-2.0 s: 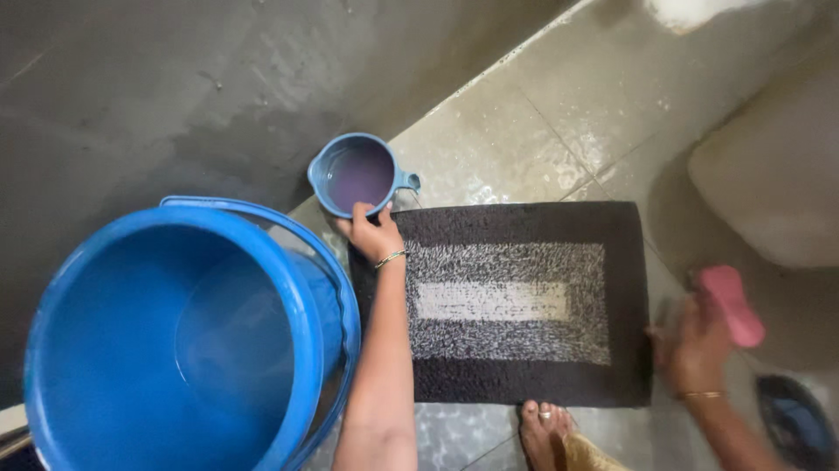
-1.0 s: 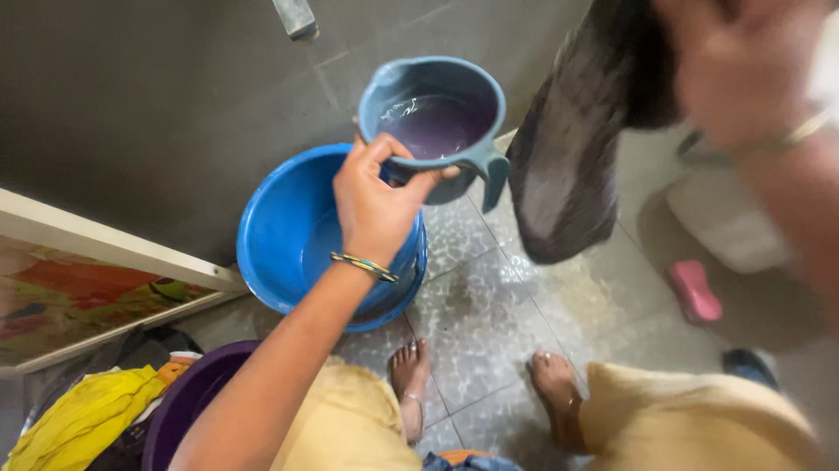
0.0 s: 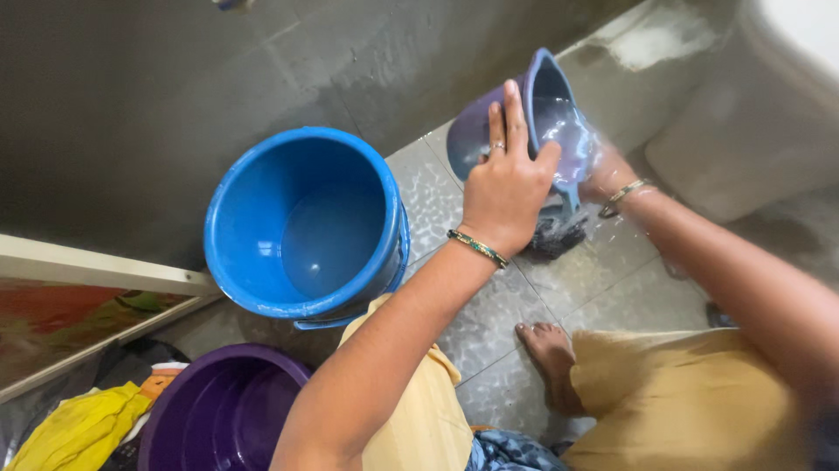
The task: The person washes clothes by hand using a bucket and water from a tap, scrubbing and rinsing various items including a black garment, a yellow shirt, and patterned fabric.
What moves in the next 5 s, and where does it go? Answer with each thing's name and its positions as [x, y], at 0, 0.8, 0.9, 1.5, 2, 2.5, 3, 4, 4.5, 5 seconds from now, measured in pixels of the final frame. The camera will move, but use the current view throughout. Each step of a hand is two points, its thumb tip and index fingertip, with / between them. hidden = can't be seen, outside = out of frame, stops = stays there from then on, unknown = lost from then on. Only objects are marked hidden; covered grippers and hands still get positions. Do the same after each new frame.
dark mat with grey-white centre: [557, 229] [553, 198] [556, 196] [565, 224] [555, 198] [553, 225] [558, 227] [568, 237] [567, 273] [576, 209]
purple and blue plastic mug: [522, 131] [285, 155] [285, 190] [355, 185] stops
left hand: [534, 162]/[536, 158] [307, 168]/[273, 171] [308, 193]/[277, 194] [518, 213]/[497, 204] [562, 207]/[559, 202] [520, 187]/[534, 191] [539, 204]/[542, 215] [562, 237]/[558, 231] [544, 236]/[535, 240] [485, 164]/[480, 165]
right hand: [561, 187]/[559, 164] [599, 159]/[590, 154] [620, 169]/[612, 165] [608, 185]/[609, 177] [572, 203]/[579, 217] [569, 204]/[557, 211] [558, 229]/[563, 210] [570, 254]/[560, 236] [563, 245]/[566, 240] [676, 137]/[657, 141]

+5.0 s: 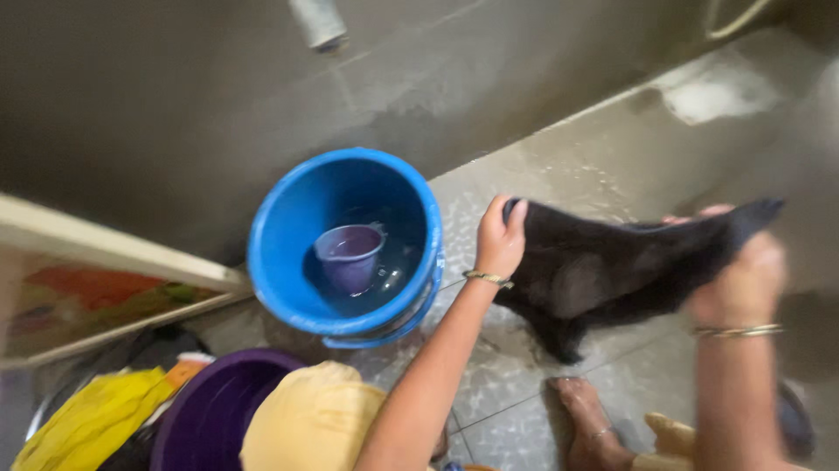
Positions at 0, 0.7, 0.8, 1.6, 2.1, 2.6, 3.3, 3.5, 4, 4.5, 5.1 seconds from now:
dark mat with grey-white centre: [610, 271] [548, 251] [548, 251] [529, 260] [573, 301] [578, 219] [599, 185] [654, 139] [544, 227] [557, 208] [612, 160]
purple and blue plastic mug: [350, 255] [355, 224] [357, 234] [413, 178] [473, 230] [509, 226] [375, 189] [367, 234] [383, 235] [366, 192] [393, 170]
left hand: [525, 205]/[520, 205] [387, 245]/[386, 226] [396, 235]/[396, 231] [405, 227]/[435, 213] [549, 273]/[537, 280] [578, 283]/[566, 277] [376, 195]/[399, 176] [372, 223]/[389, 208] [381, 253]/[396, 237] [366, 220]/[366, 201] [384, 221]/[386, 200]
right hand: [732, 219]/[711, 218] outside/[827, 220] [821, 227]/[806, 219] [557, 211]/[546, 206] [561, 241]/[565, 230] [561, 245]/[560, 252] [654, 171]/[677, 149] [710, 136]/[767, 113] [581, 246]/[597, 247] [594, 223]/[598, 224] [707, 18]/[723, 10]

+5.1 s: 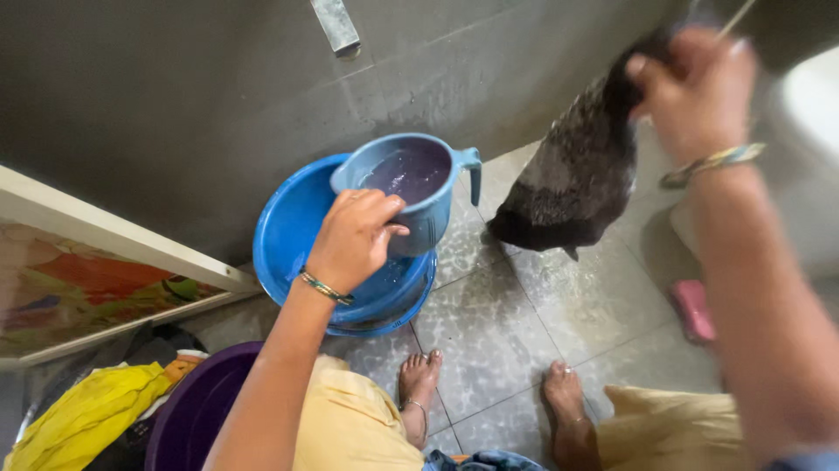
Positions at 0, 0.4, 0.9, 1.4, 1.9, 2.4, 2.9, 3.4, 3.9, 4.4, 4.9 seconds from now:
dark mat with grey-white centre: [579, 170] [556, 212] [540, 293] [550, 300] [547, 267] [649, 212] [599, 83] [437, 180] [432, 286] [429, 277] [437, 292]
purple and blue plastic mug: [401, 187] [430, 210] [478, 205] [512, 216] [502, 337] [564, 348] [539, 334] stops
blue plastic bucket: [341, 246] [341, 246] [341, 246] [341, 246] [341, 246] [341, 246] [363, 253] [395, 257] stops
left hand: [398, 229]/[400, 210] [429, 241]/[442, 228] [543, 245]/[537, 248] [541, 247]/[540, 248] [517, 375]/[517, 372] [579, 379]/[581, 358] [439, 264]/[436, 259] [428, 321]/[432, 315] [326, 257]/[321, 238] [327, 266]/[308, 235] [332, 253]/[325, 223]
right hand: [637, 63]/[647, 57] [586, 139]/[593, 131] [540, 229]/[545, 220] [552, 239]/[561, 238] [573, 263]/[587, 261] [712, 157]/[730, 147] [551, 385]/[547, 373] [454, 127]/[474, 137] [414, 265]/[404, 242] [398, 307]/[395, 299] [403, 264]/[401, 260]

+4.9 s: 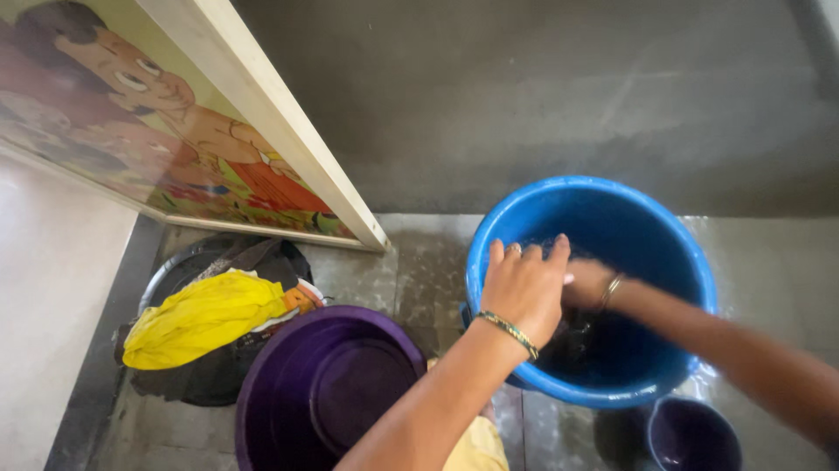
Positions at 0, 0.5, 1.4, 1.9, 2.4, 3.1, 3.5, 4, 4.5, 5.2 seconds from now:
dark mat with grey-white centre: [579, 338] [575, 308] [597, 316] [612, 312] [631, 279] [631, 315] [610, 305] [639, 260] [647, 271] [562, 321]
left hand: [559, 277]/[561, 239] [567, 278]/[567, 236] [614, 298]/[626, 199] [652, 248]/[643, 242] [636, 292]/[620, 211] [668, 294]/[689, 189] [646, 246]/[649, 229] [646, 292]/[625, 229] [650, 217]/[641, 190] [535, 286]/[539, 241]
right hand: [554, 292]/[550, 284] [556, 335]/[543, 323] [609, 266]/[622, 245] [606, 278]/[602, 263] [652, 239]/[650, 242] [641, 260]/[626, 253] [633, 272]/[636, 253] [691, 217]/[681, 213] [648, 308]/[670, 202] [532, 309]/[522, 290]

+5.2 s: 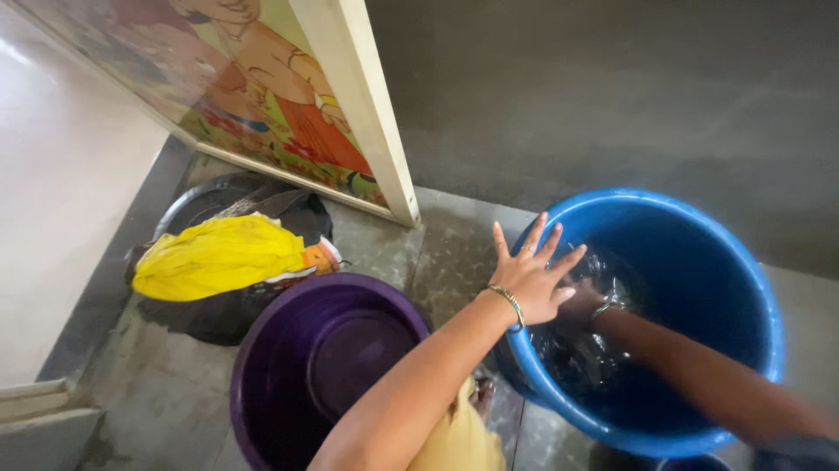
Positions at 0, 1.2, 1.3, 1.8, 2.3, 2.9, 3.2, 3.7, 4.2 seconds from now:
dark mat with grey-white centre: [577, 334] [577, 326] [577, 330] [581, 296] [696, 268] [601, 195] [412, 178] [220, 235] [195, 278]
blue plastic bucket: [642, 323] [642, 323] [642, 323] [642, 323] [642, 323] [642, 323] [642, 323] [601, 337] [588, 321]
left hand: [567, 296]/[580, 249] [545, 285]/[555, 243] [543, 282]/[556, 241] [573, 286]/[559, 240] [705, 347]/[628, 208] [626, 214]/[570, 182] [453, 174]/[406, 154] [191, 217]/[188, 243] [174, 270]/[118, 298]
right hand: [547, 315]/[540, 293] [556, 344]/[546, 331] [551, 342]/[542, 331] [588, 305]/[574, 292] [747, 270]/[755, 228] [701, 250]/[698, 258] [620, 390]/[627, 362] [594, 435]/[594, 398] [587, 427]/[583, 392]

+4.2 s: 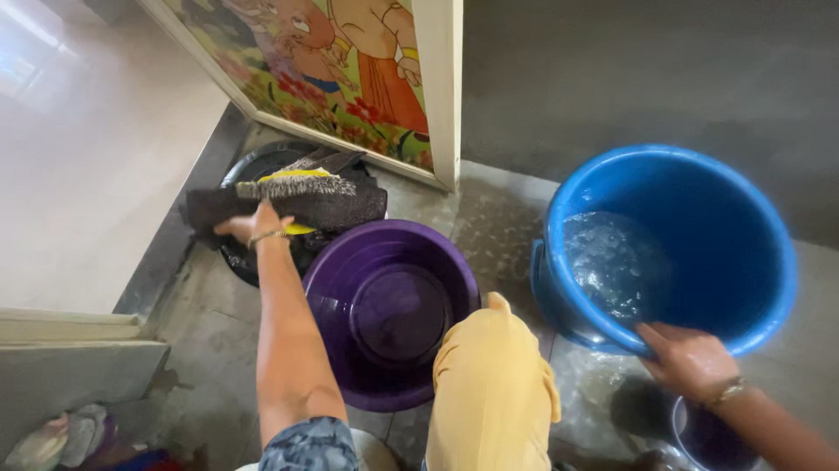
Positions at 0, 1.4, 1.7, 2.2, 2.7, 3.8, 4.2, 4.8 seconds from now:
purple and blue plastic mug: [714, 433] [714, 433] [714, 433] [787, 391] [828, 401] outside stops
blue plastic bucket: [666, 251] [687, 237] [750, 236] outside outside outside outside outside
black oval soap dish with blue soap: hidden outside outside outside outside outside [760, 425] outside
left hand: [274, 194]/[225, 216] [593, 173]/[570, 164] [722, 162]/[688, 155] outside outside outside outside outside
right hand: [647, 358]/[644, 328] [670, 347]/[703, 318] [674, 394]/[715, 376] [787, 387]/[787, 401] [809, 393]/[822, 390] outside [731, 425]/[727, 434] [790, 419]/[829, 432]

